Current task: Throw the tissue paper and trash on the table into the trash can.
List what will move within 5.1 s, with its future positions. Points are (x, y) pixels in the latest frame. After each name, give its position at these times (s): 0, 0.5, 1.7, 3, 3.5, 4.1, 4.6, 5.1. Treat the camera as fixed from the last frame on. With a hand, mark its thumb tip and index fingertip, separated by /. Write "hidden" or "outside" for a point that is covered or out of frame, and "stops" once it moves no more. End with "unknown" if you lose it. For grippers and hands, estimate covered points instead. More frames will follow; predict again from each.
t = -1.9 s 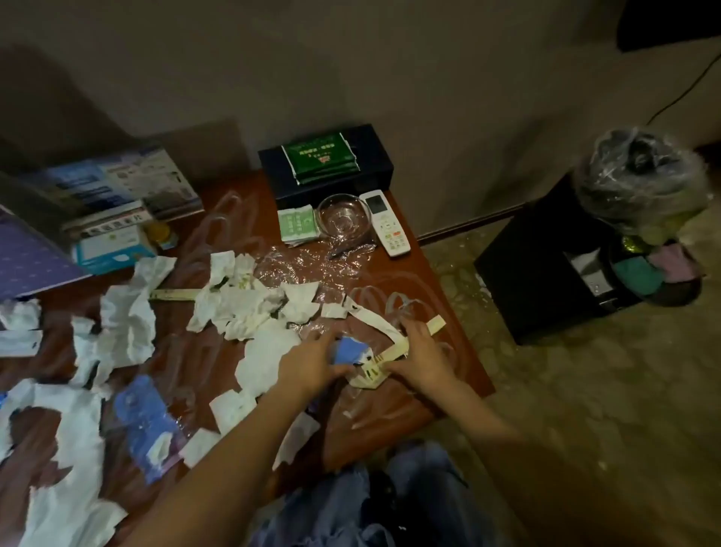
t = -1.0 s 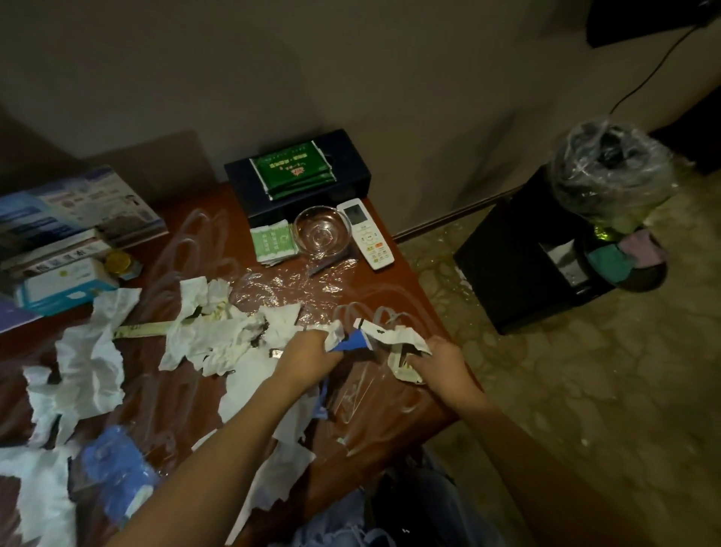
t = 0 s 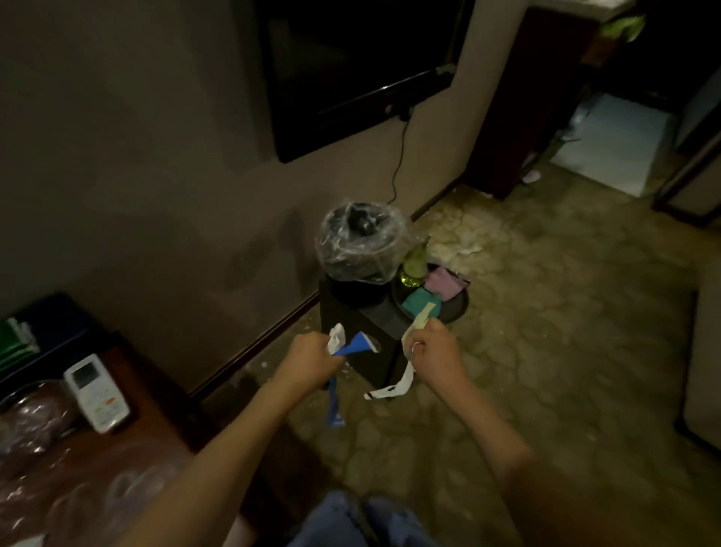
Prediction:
blue wrapper with white scrap: (350, 343) (353, 250) (353, 225) hidden hidden hidden hidden hidden
yellow wrapper with white strip: (409, 350) (418, 255) (367, 229) (377, 237) stops
left hand: (345, 353)/(341, 353) (347, 256)/(346, 258) (346, 218)/(344, 221) outside outside outside outside outside
right hand: (422, 341)/(406, 352) (424, 241)/(412, 257) (363, 230)/(359, 230) (277, 455)/(260, 444) outside outside outside/(9, 469) outside/(4, 514)

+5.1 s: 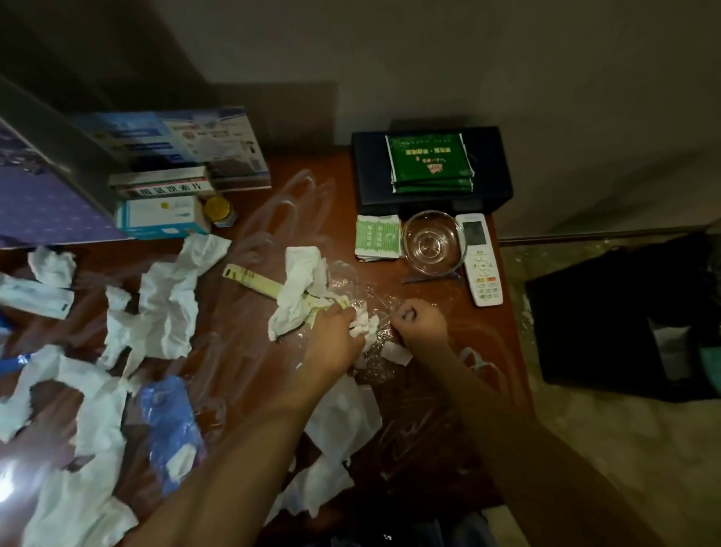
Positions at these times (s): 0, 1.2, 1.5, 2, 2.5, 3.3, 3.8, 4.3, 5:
crumpled white tissue wad: (359, 324) (463, 299) (692, 341) outside outside outside outside outside outside
clear plastic film: (380, 316) (493, 374) (694, 413) outside outside outside outside hidden hidden
left hand: (360, 333)/(352, 329) (456, 306)/(466, 314) (681, 337)/(702, 357) outside outside outside outside outside outside
right hand: (391, 315)/(395, 320) (543, 360)/(548, 360) outside outside outside outside outside outside outside

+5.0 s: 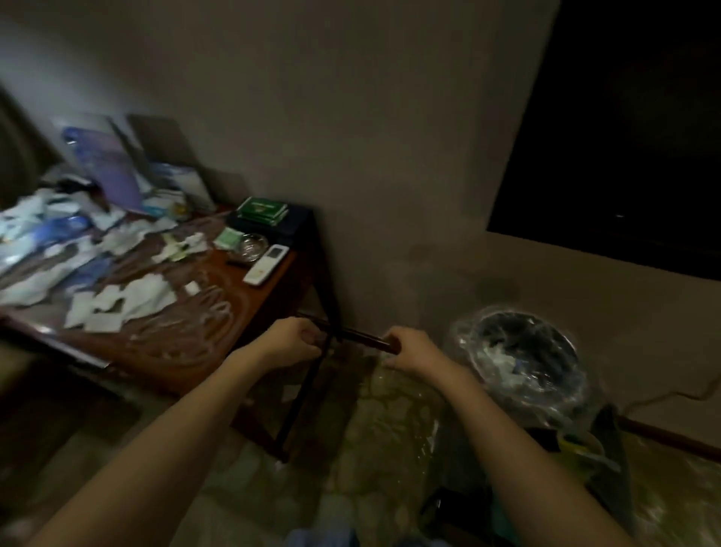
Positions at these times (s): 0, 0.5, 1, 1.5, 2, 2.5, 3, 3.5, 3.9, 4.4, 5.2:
large white tissue sheet: (146, 295) (146, 295) (146, 295) (146, 295) (155, 296) (143, 288) (135, 265) (139, 262) (140, 261) (169, 257) (327, 423)
yellow wrapper with tissue: (178, 247) (178, 247) (178, 247) (178, 247) (178, 247) (178, 247) (170, 246) (173, 254) (163, 253) (190, 261) (312, 435)
left hand: (319, 350)/(318, 332) (96, 411)/(103, 387) (61, 384)/(70, 366) (118, 298)/(110, 274) (153, 298)/(148, 270) (141, 280)/(137, 277) (138, 255)/(129, 252) (148, 245)/(141, 249) (150, 245)/(142, 249) (179, 242)/(177, 245) (339, 430)/(343, 429)
right hand: (380, 361)/(380, 340) (170, 399)/(176, 371) (135, 374)/(147, 352) (161, 306)/(173, 292) (178, 287)/(194, 279) (182, 284)/(177, 283) (171, 248)/(186, 233) (169, 261)/(182, 254) (159, 263)/(168, 264) (181, 278)/(195, 278) (308, 469)/(297, 463)

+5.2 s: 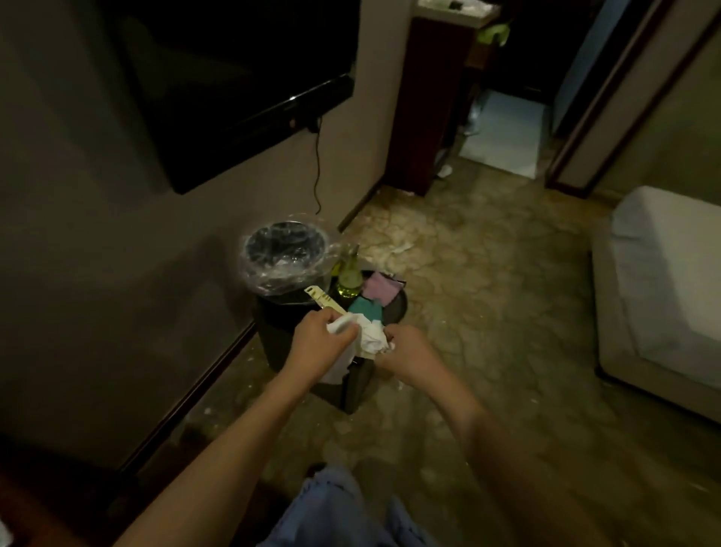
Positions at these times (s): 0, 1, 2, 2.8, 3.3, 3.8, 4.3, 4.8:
large white tissue sheet: (339, 344) (284, 256) (276, 255) (269, 257) stops
yellow wrapper with tissue: (363, 329) (299, 246) (297, 256) (292, 250) stops
left hand: (354, 322)/(350, 324) (289, 226)/(279, 233) (274, 233)/(270, 233) (257, 352)/(240, 355) outside unknown
right hand: (375, 357)/(377, 351) (303, 241)/(306, 233) (302, 244)/(304, 241) (286, 329)/(271, 324) outside outside outside outside

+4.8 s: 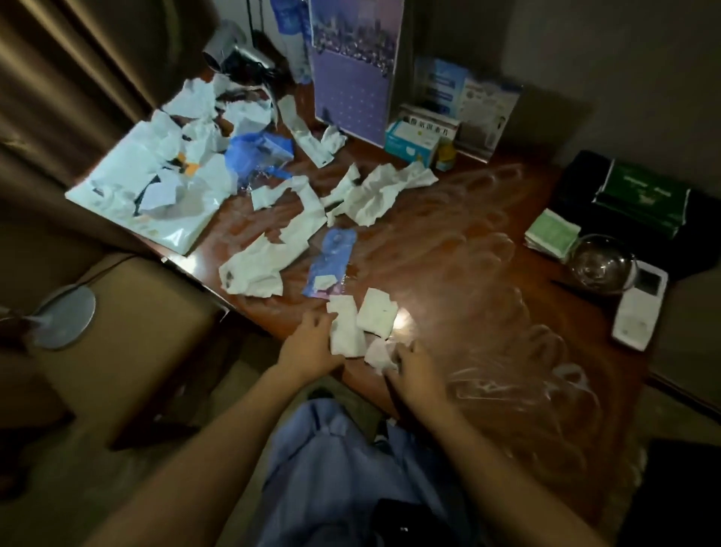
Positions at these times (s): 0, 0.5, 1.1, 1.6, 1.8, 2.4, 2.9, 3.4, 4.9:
white tissue piece: (381, 354) (365, 342) (348, 328) (351, 323) (350, 315) (407, 320) outside outside outside
folded white tissue piece: (377, 312) (373, 313) (348, 304) (358, 298) (358, 290) (420, 289) outside outside outside
flat blue plastic packet: (330, 263) (330, 263) (332, 253) (337, 258) (336, 259) (389, 248) (632, 469) outside outside
left hand: (345, 354)/(333, 310) (352, 338)/(346, 286) (328, 280)/(327, 238) (337, 279)/(342, 258) (337, 277)/(341, 274) (380, 264)/(381, 265) (603, 489)/(605, 474) outside outside
right hand: (385, 362)/(390, 354) (364, 335)/(377, 291) (353, 311)/(360, 301) (356, 309)/(368, 303) (357, 305)/(362, 299) (418, 308)/(433, 299) outside outside outside

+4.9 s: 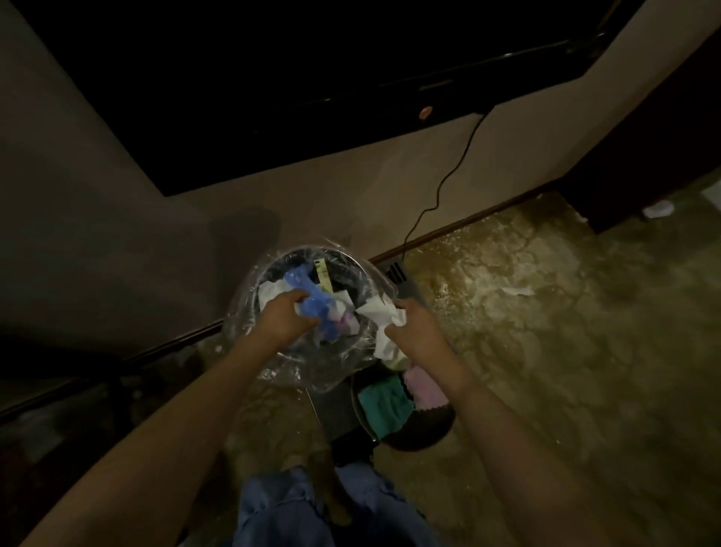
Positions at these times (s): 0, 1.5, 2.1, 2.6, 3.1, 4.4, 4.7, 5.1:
folded white tissue piece: (383, 314) (320, 401) hidden hidden hidden hidden hidden hidden
flat blue plastic packet: (317, 302) (279, 382) hidden hidden hidden hidden hidden hidden
left hand: (319, 318)/(306, 294) outside unknown
right hand: (388, 327)/(391, 309) outside/(96, 510) outside outside outside outside outside outside

